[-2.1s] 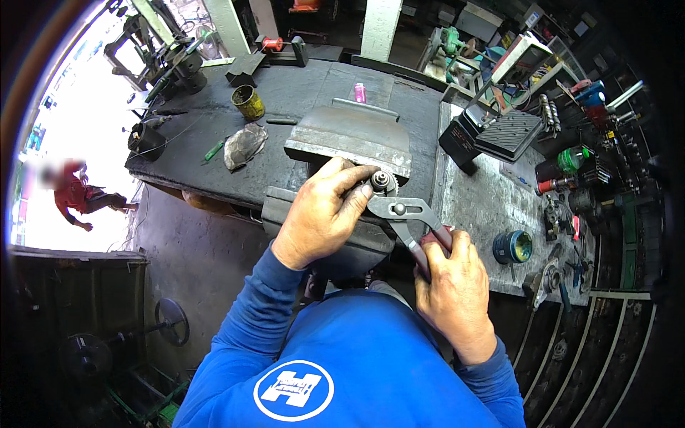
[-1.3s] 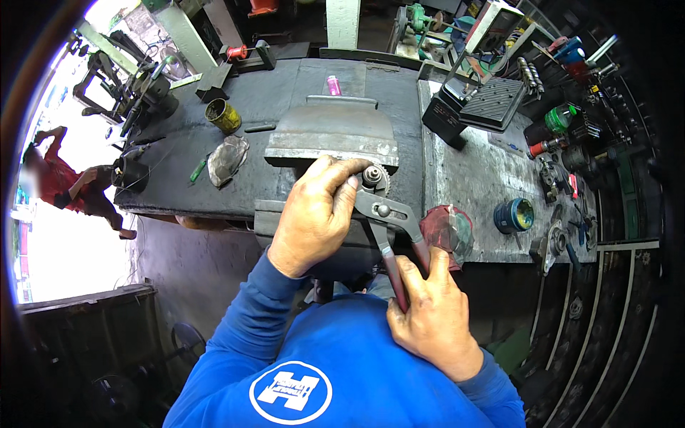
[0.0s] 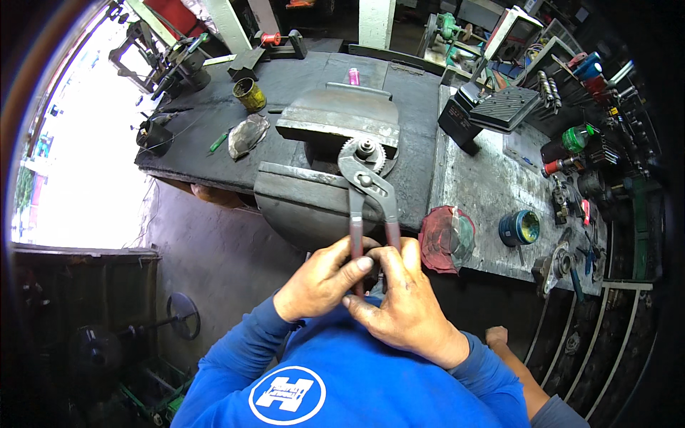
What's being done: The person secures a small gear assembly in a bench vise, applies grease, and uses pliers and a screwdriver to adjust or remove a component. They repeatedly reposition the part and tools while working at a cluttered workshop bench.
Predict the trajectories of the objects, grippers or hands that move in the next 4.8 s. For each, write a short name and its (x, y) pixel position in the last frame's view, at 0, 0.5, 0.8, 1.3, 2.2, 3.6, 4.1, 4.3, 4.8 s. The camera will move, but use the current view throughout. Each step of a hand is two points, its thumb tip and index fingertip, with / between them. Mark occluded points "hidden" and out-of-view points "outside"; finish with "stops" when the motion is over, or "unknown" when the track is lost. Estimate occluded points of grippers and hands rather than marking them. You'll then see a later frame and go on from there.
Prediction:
red-handled tongue-and-groove pliers: (372, 210) (372, 227) (383, 213) (373, 204) (334, 203) (313, 203) (269, 193) (243, 200) (262, 205)
screwdriver with translucent blue handle: (575, 280) (575, 280) (575, 280) (575, 280) (575, 280) (575, 280) (575, 280) (575, 280) (599, 256)
left hand: (370, 262)/(376, 252) (388, 277)/(389, 266) (400, 256)/(403, 243) (369, 244)/(376, 245) (337, 273)/(297, 236) (293, 259)/(275, 222) (247, 250)/(234, 206) (239, 253)/(225, 214) (250, 258)/(242, 215)
right hand: (354, 298)/(367, 250) (389, 306)/(389, 265) (397, 294)/(398, 244) (378, 281)/(383, 244) (351, 281)/(330, 259) (429, 201)/(429, 182) (583, 229)/(587, 226) (578, 262)/(579, 260) (575, 266)/(575, 266)

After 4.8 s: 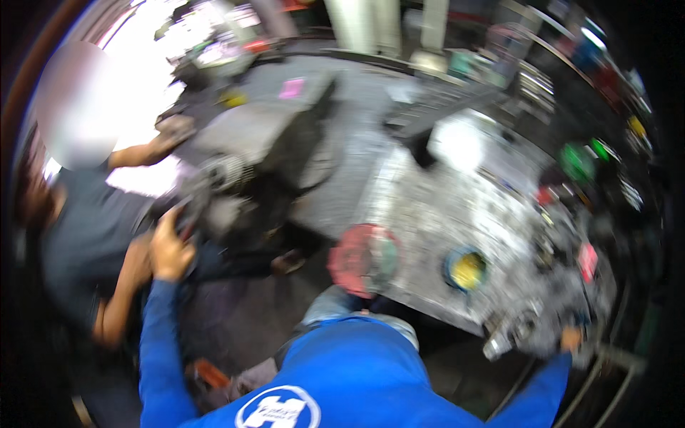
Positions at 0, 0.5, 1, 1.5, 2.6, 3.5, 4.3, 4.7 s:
screwdriver with translucent blue handle: (600, 311) (622, 295) (156, 243) (112, 222) (116, 216) (135, 196) (134, 196) (247, 175)
left hand: (182, 244)/(175, 213) (195, 241)/(181, 214) (203, 239)/(187, 215) (206, 240)/(191, 216) (208, 239)/(192, 215) (207, 228)/(193, 202) (203, 227)/(190, 202) (197, 250)/(179, 205)
right hand: (569, 321)/(569, 321) (631, 309)/(628, 313) (80, 368)/(124, 293) (55, 235)/(86, 241) (66, 211)/(93, 218) (92, 168)/(112, 178) (52, 176)/(80, 175) (317, 128)/(321, 104)

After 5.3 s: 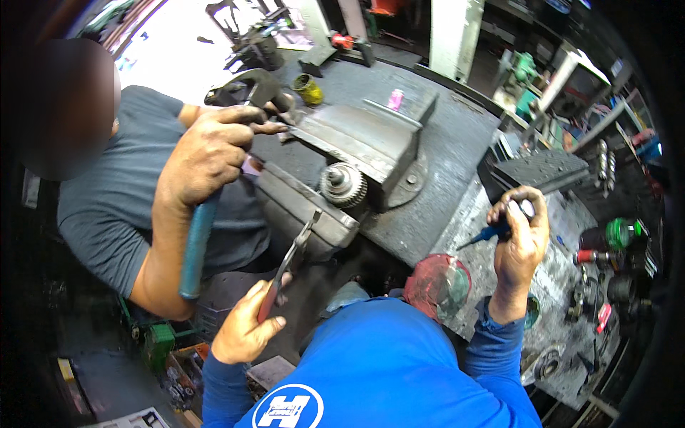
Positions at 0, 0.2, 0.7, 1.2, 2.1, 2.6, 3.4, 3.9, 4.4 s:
red-handled tongue-and-groove pliers: (291, 257) (320, 257) (469, 205) (482, 270) (483, 276) stops
screwdriver with translucent blue handle: (489, 232) (513, 246) (570, 382) (560, 416) (577, 335) stops
left hand: (286, 324)/(284, 283) (332, 328)/(333, 315) (444, 234)/(449, 222) (451, 282)/(448, 271) (389, 320)/(388, 306) (343, 189)/(343, 151) (355, 191)/(350, 166) (352, 191)/(348, 165) (341, 187)/(345, 163)
right hand: (513, 203)/(514, 195) (536, 212)/(540, 202) (599, 370)/(607, 362) (569, 421)/(573, 421) (592, 344)/(599, 344) (474, 282)/(482, 266) (438, 275)/(443, 263) (424, 273)/(430, 260) (470, 298)/(485, 300)

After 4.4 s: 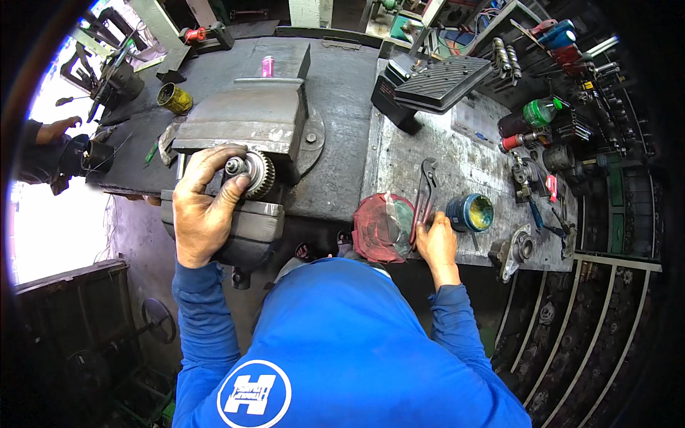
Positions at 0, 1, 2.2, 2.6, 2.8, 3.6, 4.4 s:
red-handled tongue-and-groove pliers: (425, 195) (417, 179) (404, 178) (403, 171) (398, 180) (294, 226) (276, 239)
left hand: (246, 179)/(239, 152) (234, 187)/(230, 158) (244, 179)/(230, 156) (247, 183)/(236, 153) (247, 183)/(238, 152) (234, 189)/(246, 152) (253, 206)/(249, 149)
right hand: (419, 223)/(434, 218) (431, 201)/(436, 182) (415, 201)/(423, 185) (418, 194)/(426, 181) (405, 208)/(408, 183) (313, 274)/(332, 250) (340, 275)/(298, 253)

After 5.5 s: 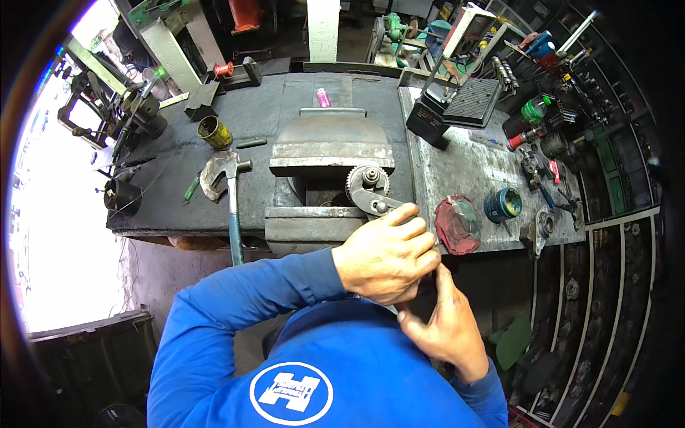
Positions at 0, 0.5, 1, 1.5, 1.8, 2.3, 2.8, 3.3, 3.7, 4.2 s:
red-handled tongue-and-groove pliers: (398, 216) (400, 212) (399, 210) (399, 211) (397, 210) (403, 243) (463, 267) (468, 232) (454, 210) (439, 205)
left hand: (405, 285)/(431, 254) (418, 272)/(431, 248) (412, 273)/(427, 252) (407, 268)/(421, 252) (410, 271)/(422, 252) (396, 260)/(419, 227) (372, 182)/(356, 158) (367, 184)/(352, 157) (380, 182)/(357, 160) (370, 185)/(353, 169)
right hand: (402, 305)/(431, 257) (409, 278)/(440, 253) (452, 274)/(470, 252) (423, 269)/(462, 251) (431, 266)/(450, 237) (401, 294)/(452, 239) (474, 298)/(472, 286) (483, 263)/(481, 252) (472, 240)/(467, 230) (460, 229)/(453, 219)

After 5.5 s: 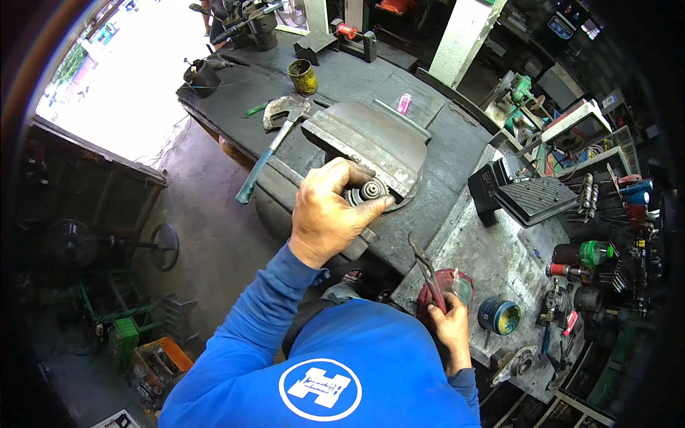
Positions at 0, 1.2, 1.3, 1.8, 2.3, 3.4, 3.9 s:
red-handled tongue-and-groove pliers: (429, 276) (553, 362) (556, 363) (548, 341) (545, 347) stops
left hand: (387, 205)/(370, 182) (295, 141)/(281, 124) (283, 130)/(257, 116) (274, 123)/(245, 121) (273, 130)/(238, 125) (281, 140)/(242, 131) (318, 282)/(303, 274)
right hand: (431, 307)/(436, 298) (536, 382)/(545, 374) (538, 380)/(541, 377) (535, 354)/(537, 356) (546, 347)/(549, 349) (560, 346)/(561, 348) (563, 338)/(565, 338)

